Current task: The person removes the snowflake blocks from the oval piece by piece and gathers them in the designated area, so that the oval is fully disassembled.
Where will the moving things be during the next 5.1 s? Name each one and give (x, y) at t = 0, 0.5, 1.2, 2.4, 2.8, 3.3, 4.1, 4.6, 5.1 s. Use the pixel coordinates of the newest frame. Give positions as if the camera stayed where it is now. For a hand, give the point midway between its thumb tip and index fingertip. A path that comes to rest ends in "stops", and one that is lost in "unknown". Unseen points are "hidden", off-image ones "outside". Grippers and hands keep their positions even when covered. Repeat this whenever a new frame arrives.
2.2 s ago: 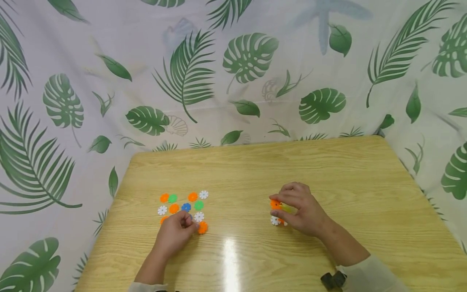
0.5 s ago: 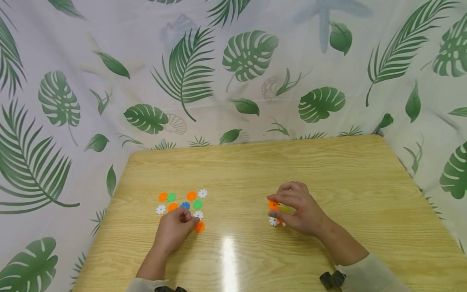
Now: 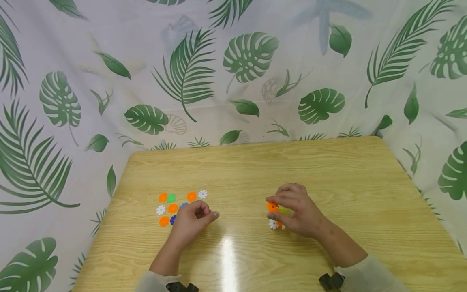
orange snowflake block: (272, 207) (270, 208) (266, 213) (260, 211) (259, 212) (257, 213) (236, 203) (223, 210) (212, 218)
yellow snowflake block: hidden hidden hidden (265, 216) (265, 216) (265, 217) (271, 210) stops
interlocked snowflake block chain: (277, 217) (275, 219) (272, 222) (268, 216) (268, 215) (268, 216) (276, 210) stops
left hand: (222, 210) (244, 205) (267, 207) (263, 206) (261, 207) (259, 209) (239, 199) (228, 206) (218, 212)
right hand: (271, 204) (269, 206) (265, 211) (270, 211) (268, 212) (268, 214) (275, 207) stops

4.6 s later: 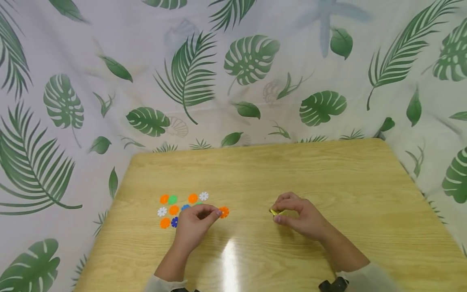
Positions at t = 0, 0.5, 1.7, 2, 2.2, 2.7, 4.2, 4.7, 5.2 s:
orange snowflake block: (223, 213) (213, 220) (187, 232) stops
yellow snowflake block: (274, 213) (272, 213) (269, 215) (269, 214) (268, 215) (266, 216) (259, 220) stops
interlocked snowflake block chain: (279, 213) (278, 214) (275, 216) (275, 215) (274, 215) (272, 216) (270, 220) (268, 221) (266, 219)
left hand: (229, 208) (219, 214) (196, 223) (196, 223) (196, 223) (206, 212) (258, 214) (260, 217) (258, 212)
right hand: (278, 210) (276, 211) (273, 213) (273, 213) (272, 213) (270, 214) (263, 217) (261, 219) (262, 215)

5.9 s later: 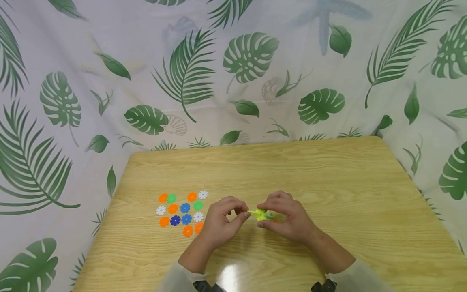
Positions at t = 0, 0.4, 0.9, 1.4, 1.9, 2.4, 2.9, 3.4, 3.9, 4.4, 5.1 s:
yellow snowflake block: (254, 212) (252, 213) (222, 199) (203, 211) (192, 222) (178, 232) stops
yellow snowflake block: (260, 216) (260, 216) (275, 208) (276, 209) (276, 208) (274, 209) (273, 210) (273, 210) (271, 210) (267, 212) (263, 216)
green snowflake block: (269, 217) (269, 217) (285, 212) (285, 213) (285, 212) (284, 212) (283, 213) (283, 213) (281, 214) (276, 216) (271, 219)
interlocked snowflake block chain: (268, 217) (267, 217) (283, 213) (284, 215) (284, 213) (283, 215) (283, 215) (283, 216) (281, 217) (277, 218) (271, 219)
left hand: (255, 208) (252, 207) (227, 197) (210, 208) (198, 214) (185, 223) (184, 224) (184, 222) (200, 214) (240, 212) (264, 211)
right hand: (264, 212) (264, 212) (277, 206) (278, 207) (277, 207) (276, 207) (276, 208) (275, 208) (274, 209) (271, 211) (266, 213)

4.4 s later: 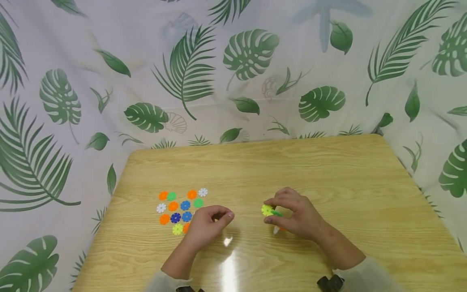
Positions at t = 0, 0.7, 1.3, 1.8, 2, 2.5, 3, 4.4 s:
yellow snowflake block: (267, 210) (264, 213) (260, 212) (261, 213) (261, 214) (231, 197) (220, 201) (169, 217)
green snowflake block: (277, 213) (272, 216) (267, 215) (268, 215) (268, 216) (280, 209) stops
interlocked snowflake block chain: (277, 216) (271, 216) (269, 216) (270, 215) (269, 216) (283, 209) stops
left hand: (241, 210) (265, 209) (262, 207) (262, 209) (261, 209) (236, 196) (226, 200) (178, 212)
right hand: (271, 209) (267, 210) (272, 213) (273, 213) (273, 213) (284, 207) (282, 205) (280, 206)

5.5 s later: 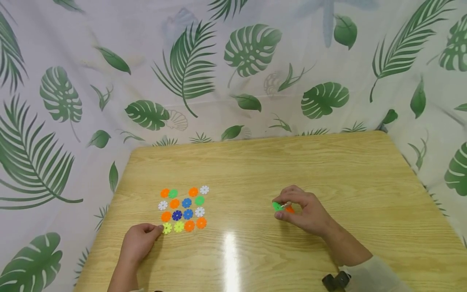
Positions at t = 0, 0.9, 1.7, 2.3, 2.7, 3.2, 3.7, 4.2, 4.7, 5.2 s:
green snowflake block: (277, 207) (275, 209) (269, 211) (262, 215) (262, 216) (259, 218) (253, 216) (237, 213) (226, 217) (217, 226)
interlocked snowflake block chain: (285, 208) (283, 209) (278, 211) (272, 215) (272, 215) (272, 217) (275, 217) (282, 214) stops
left hand: (175, 223) (186, 216) (238, 213) (262, 213) (264, 213) (262, 214) (256, 211) (241, 208) (230, 212) (221, 219)
right hand: (279, 205) (277, 207) (272, 209) (265, 213) (266, 212) (269, 213) (272, 215) stops

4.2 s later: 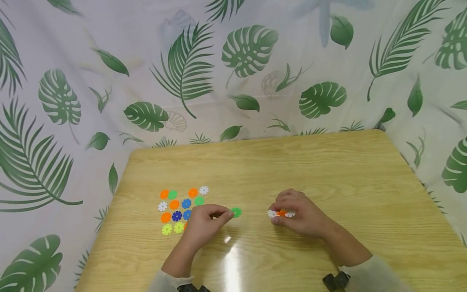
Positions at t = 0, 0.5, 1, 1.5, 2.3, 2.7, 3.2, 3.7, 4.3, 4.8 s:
green snowflake block: (236, 213) (225, 218) (216, 226) (208, 232) (203, 235) stops
interlocked snowflake block chain: (281, 213) (281, 214) (281, 215) (280, 216) (280, 217) (280, 217) (279, 216) (277, 217) (272, 220) (268, 224)
left hand: (240, 208) (229, 212) (220, 219) (213, 223) (208, 228) (207, 227) (207, 226) (216, 219) (242, 215) (261, 220)
right hand: (275, 212) (275, 211) (274, 213) (274, 214) (273, 214) (273, 214) (273, 214) (271, 215) (266, 218) (263, 223)

